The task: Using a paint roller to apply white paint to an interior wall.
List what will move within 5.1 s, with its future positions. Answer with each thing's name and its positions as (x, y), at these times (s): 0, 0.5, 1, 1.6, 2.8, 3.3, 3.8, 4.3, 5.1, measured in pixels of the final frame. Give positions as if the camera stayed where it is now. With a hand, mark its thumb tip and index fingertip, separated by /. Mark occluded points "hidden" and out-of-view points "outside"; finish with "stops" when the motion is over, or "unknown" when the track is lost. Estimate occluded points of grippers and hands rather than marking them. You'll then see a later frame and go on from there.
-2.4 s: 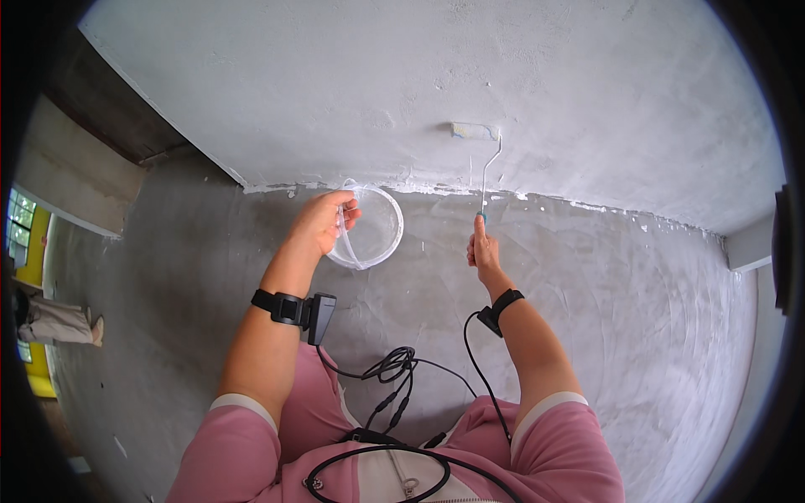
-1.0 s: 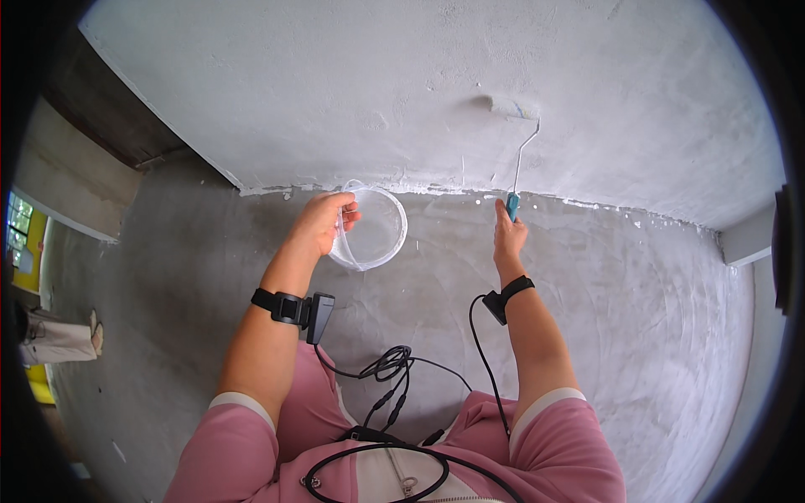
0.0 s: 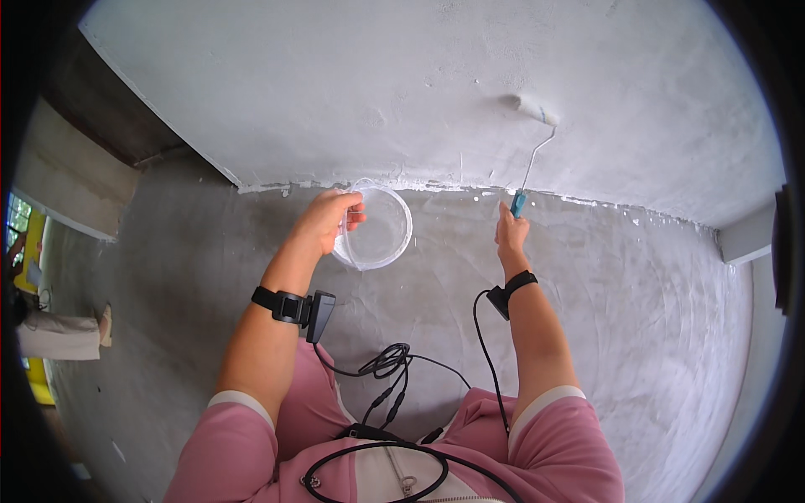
small paint roller with teal handle: (533, 153) (496, 205) (489, 208) (501, 181) (461, 196) (461, 192) (454, 174) (449, 156) (381, 148)
clear plastic paint bucket: (374, 228) (366, 225) (372, 227) (371, 225) (342, 212) (328, 214) (370, 234) (369, 247) (376, 235)
left hand: (359, 196)/(358, 200) (361, 194)/(360, 199) (363, 194)/(363, 199) (365, 191)/(364, 197) (317, 175)/(320, 178) (313, 175)/(315, 176) (356, 196)/(357, 199) (383, 210)/(383, 212) (362, 176)/(400, 199)
right hand: (501, 205)/(504, 222) (484, 250)/(491, 258) (486, 234)/(490, 247) (516, 202)/(513, 216) (470, 211)/(468, 220) (468, 202)/(467, 211) (467, 186)/(464, 199) (471, 178)/(462, 189) (397, 198)/(392, 208)

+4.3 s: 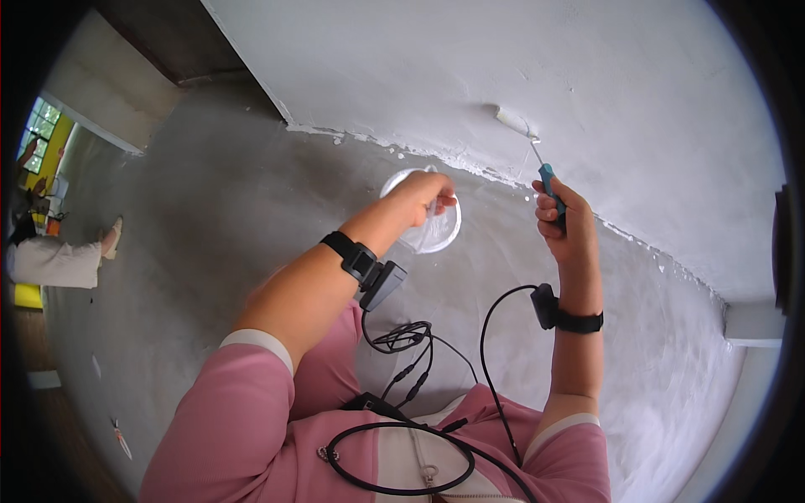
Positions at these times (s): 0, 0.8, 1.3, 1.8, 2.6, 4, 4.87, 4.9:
small paint roller with teal handle: (536, 151) (477, 122) (445, 131) (459, 132) (429, 117) (429, 54) (329, 60) (330, 62)
clear plastic paint bucket: (425, 216) (440, 207) (497, 197) (439, 174) (543, 193) (544, 192) (564, 199) (563, 199)
left hand: (450, 184)/(449, 185) (444, 144)/(471, 178) (479, 174)/(486, 182) (481, 190)/(484, 174) (434, 142)/(423, 150) (408, 84)/(425, 107) (293, 94)/(284, 77) (296, 95)/(286, 80)
right hand: (552, 179)/(538, 186) (483, 176)/(470, 185) (464, 174)/(458, 179) (479, 185)/(477, 175) (571, 176)/(563, 175) (575, 172)/(567, 170) (596, 178)/(587, 175) (597, 178)/(587, 176)

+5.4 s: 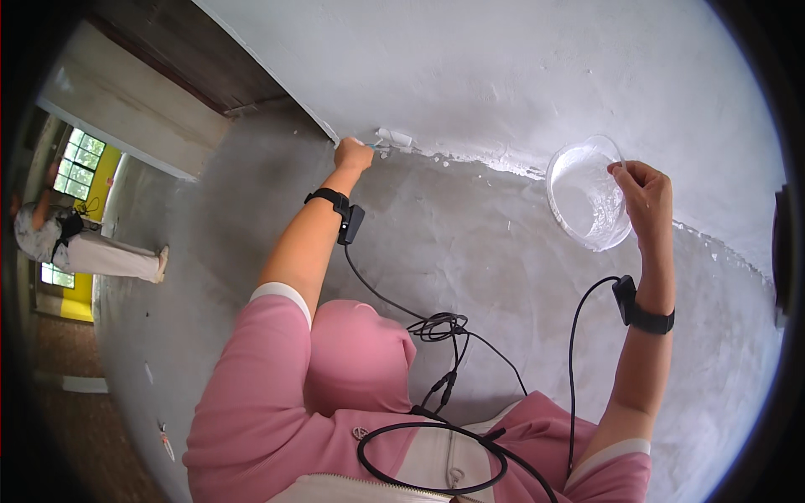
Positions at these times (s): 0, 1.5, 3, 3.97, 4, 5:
small paint roller with teal handle: (376, 143) (376, 148) (353, 150) (347, 157) (347, 157) (351, 167)
clear plastic paint bucket: (590, 196) (552, 210) (531, 212) (512, 225) (512, 226) (499, 232)
left hand: (369, 152)/(366, 151) (366, 161)/(361, 156) (346, 161)/(345, 160) (344, 172)/(344, 172) (343, 172)/(343, 172) (343, 188)/(347, 193)
right hand: (623, 173)/(617, 173) (579, 190)/(578, 192) (561, 199)/(560, 201) (543, 211)/(542, 212) (541, 213)/(540, 213) (511, 226)/(514, 226)

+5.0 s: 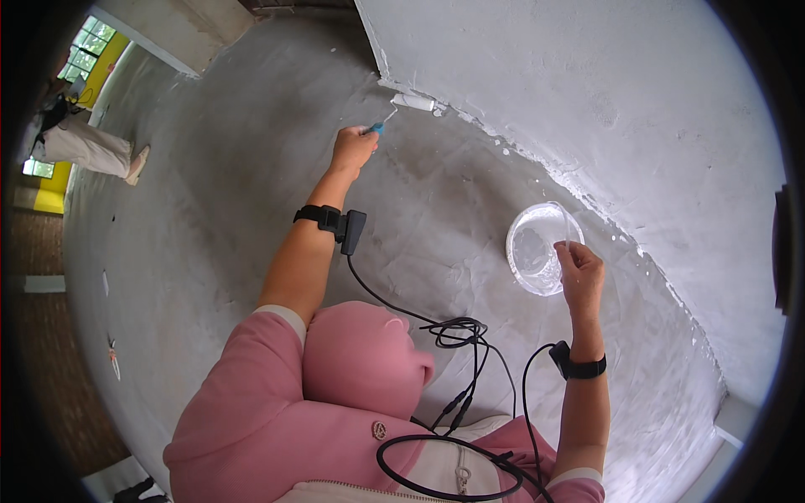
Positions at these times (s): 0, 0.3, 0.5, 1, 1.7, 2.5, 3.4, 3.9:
small paint roller with teal handle: (392, 113) (405, 119) (407, 114) (398, 98) (389, 98) (381, 95) (394, 119) (405, 110)
clear plastic paint bucket: (545, 249) (543, 250) (543, 252) (543, 255) (543, 259) (545, 264) (543, 268) (542, 271)
left hand: (376, 135)/(377, 141) (390, 138)/(386, 141) (392, 133)/(388, 134) (382, 113)/(378, 117) (376, 116)/(375, 119) (361, 113)/(362, 117) (387, 139)/(399, 147) (411, 122)/(422, 131)
right hand: (561, 248)/(560, 248) (560, 253)/(559, 251) (559, 256)/(559, 254) (562, 262)/(561, 259) (563, 268)/(563, 264) (565, 276)/(564, 272) (563, 278)/(562, 275) (563, 284)/(563, 279)

